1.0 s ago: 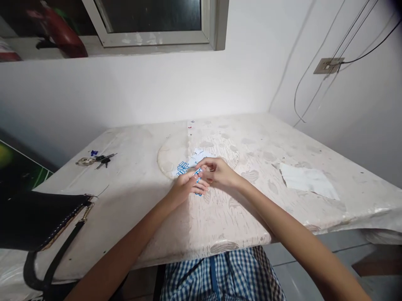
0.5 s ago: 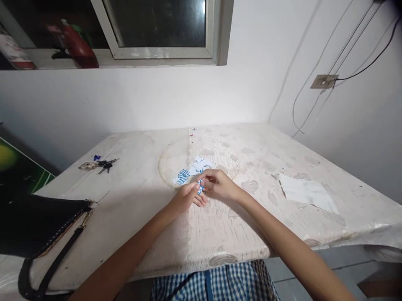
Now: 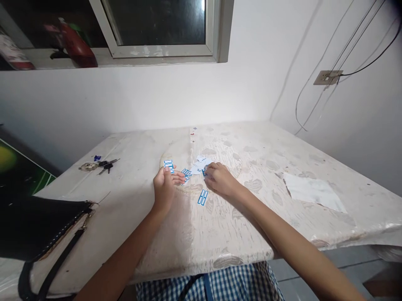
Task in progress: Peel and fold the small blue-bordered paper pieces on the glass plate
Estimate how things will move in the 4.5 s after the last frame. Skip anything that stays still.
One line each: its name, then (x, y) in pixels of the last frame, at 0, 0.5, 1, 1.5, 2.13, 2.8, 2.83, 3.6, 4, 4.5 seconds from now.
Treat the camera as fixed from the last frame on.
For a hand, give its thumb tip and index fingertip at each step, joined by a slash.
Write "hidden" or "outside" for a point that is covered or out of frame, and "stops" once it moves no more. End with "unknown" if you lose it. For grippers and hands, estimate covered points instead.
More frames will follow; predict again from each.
stack of blue-bordered paper labels: (169, 166) (168, 166) (172, 165) (170, 164) (194, 177) (194, 182) (194, 182) (200, 183) (201, 184) (197, 178)
blue-bordered paper label: (205, 172) (205, 172) (206, 173) (208, 168) (196, 172) hidden hidden hidden hidden hidden
left hand: (170, 165)/(176, 168) (168, 164)/(174, 167) (172, 164)/(179, 167) (170, 163)/(177, 166) (192, 174)/(196, 180) (194, 176)/(197, 182) (194, 176)/(198, 182) (201, 188)/(208, 188) (202, 188)/(210, 191) (200, 181)/(202, 183)
right hand: (207, 178)/(205, 176) (207, 178)/(209, 178) (208, 178)/(206, 174) (212, 179)/(203, 174) (198, 171)/(197, 169) (196, 175)/(194, 173) (196, 175)/(194, 173) (200, 178)/(201, 179) (200, 179)/(201, 181) (212, 167)/(208, 166)

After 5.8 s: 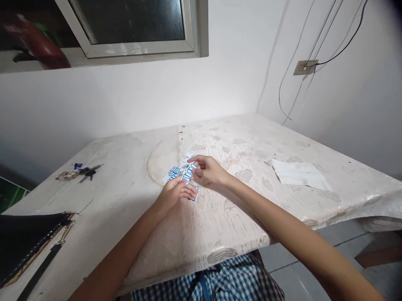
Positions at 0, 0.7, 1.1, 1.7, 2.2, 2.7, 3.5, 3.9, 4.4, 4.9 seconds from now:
stack of blue-bordered paper labels: (187, 176) (189, 177) (188, 178) (167, 168) (168, 169) (169, 170) (178, 171) (181, 172) (181, 172) (186, 175)
blue-bordered paper label: hidden hidden hidden (201, 167) (201, 168) (204, 170) (195, 166) (195, 167) (195, 168) (193, 171)
left hand: (190, 178)/(192, 180) (195, 183)/(197, 180) (194, 183)/(197, 177) (172, 170)/(175, 171) (172, 171)/(175, 174) (174, 171)/(176, 173) (184, 175)/(184, 177) (186, 176)/(188, 177) (186, 175)/(188, 177) (190, 178)/(193, 179)
right hand: (193, 171)/(187, 163) (190, 173)/(184, 171) (189, 176)/(183, 171) (204, 166)/(199, 166) (205, 169)/(203, 167) (207, 170)/(202, 172) (197, 168)/(191, 158) (195, 170)/(192, 161) stops

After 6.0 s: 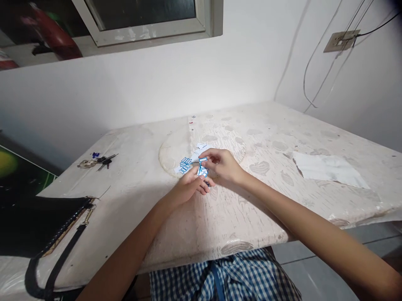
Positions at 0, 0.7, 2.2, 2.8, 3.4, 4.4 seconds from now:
right hand: (203, 163)/(199, 160) (205, 158)/(206, 154) (204, 162)/(203, 160) (207, 159)/(204, 159) (204, 158)/(201, 159) (202, 164)/(198, 164)

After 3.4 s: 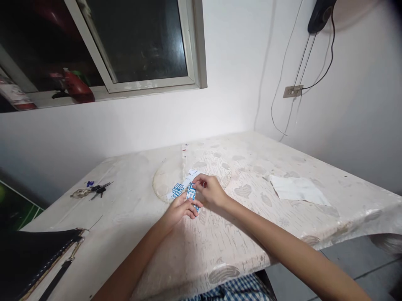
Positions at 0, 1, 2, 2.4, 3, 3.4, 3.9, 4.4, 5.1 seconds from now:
left hand: (196, 196)/(196, 196) (198, 198)/(198, 197) (195, 197)/(196, 197) (189, 197)/(190, 199) (187, 198)/(188, 200) (187, 199)/(184, 203) (187, 200)/(187, 204) (189, 200)/(190, 204) (188, 190)/(192, 196)
right hand: (195, 185)/(193, 186) (193, 190)/(190, 190) (195, 191)/(188, 186) (192, 192)/(186, 183) (190, 191)/(187, 186) (189, 192)/(187, 187) (189, 196)/(184, 189) (188, 194)/(182, 183) (193, 188)/(192, 183)

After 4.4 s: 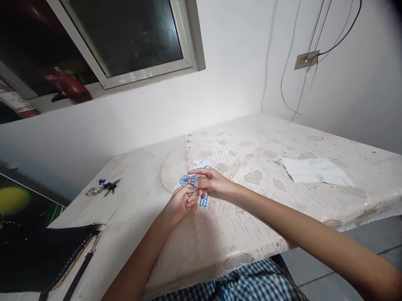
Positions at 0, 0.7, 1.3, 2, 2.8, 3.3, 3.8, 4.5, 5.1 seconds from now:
left hand: (196, 190)/(197, 194) (194, 181)/(199, 187) (191, 181)/(195, 183) (193, 182)/(195, 181) (193, 182)/(194, 180) (189, 179)/(194, 181) (193, 182)/(196, 184) (194, 185)/(195, 187) (195, 187)/(195, 192)
right hand: (194, 185)/(187, 174) (199, 179)/(198, 173) (197, 181)/(195, 176) (197, 180)/(195, 172) (197, 178)/(193, 172) (199, 179)/(191, 179) (199, 182)/(191, 182) (203, 183)/(197, 184) (201, 185)/(198, 188)

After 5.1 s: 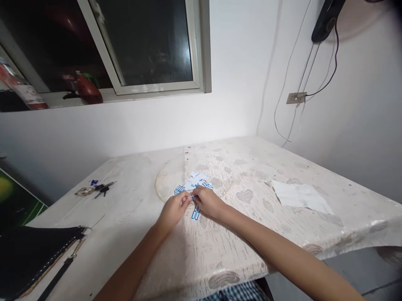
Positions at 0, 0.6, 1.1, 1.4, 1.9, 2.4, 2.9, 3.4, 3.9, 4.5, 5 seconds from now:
stack of blue-bordered paper labels: (192, 197) (190, 198) (187, 195) (187, 193) (182, 189) (184, 189) (184, 188) (190, 195) (193, 198) stops
blue-bordered paper label: hidden hidden hidden hidden (203, 185) (205, 187) (208, 187) (201, 192) (194, 196) hidden hidden
left hand: (190, 198)/(190, 203) (189, 197)/(190, 203) (191, 199)/(191, 199) (189, 197)/(190, 199) (186, 192)/(187, 194) (188, 192)/(188, 194) (187, 192)/(188, 192) (194, 199)/(194, 197) (196, 200)/(197, 198) (197, 202)/(199, 198) (198, 204)/(200, 196)
right hand: (196, 198)/(192, 200) (196, 197)/(192, 200) (191, 202)/(185, 192) (192, 197)/(185, 181) (206, 189)/(203, 184) (212, 188)/(203, 179) (211, 184)/(206, 176) (200, 189)/(196, 187) (195, 192)/(194, 192) stops

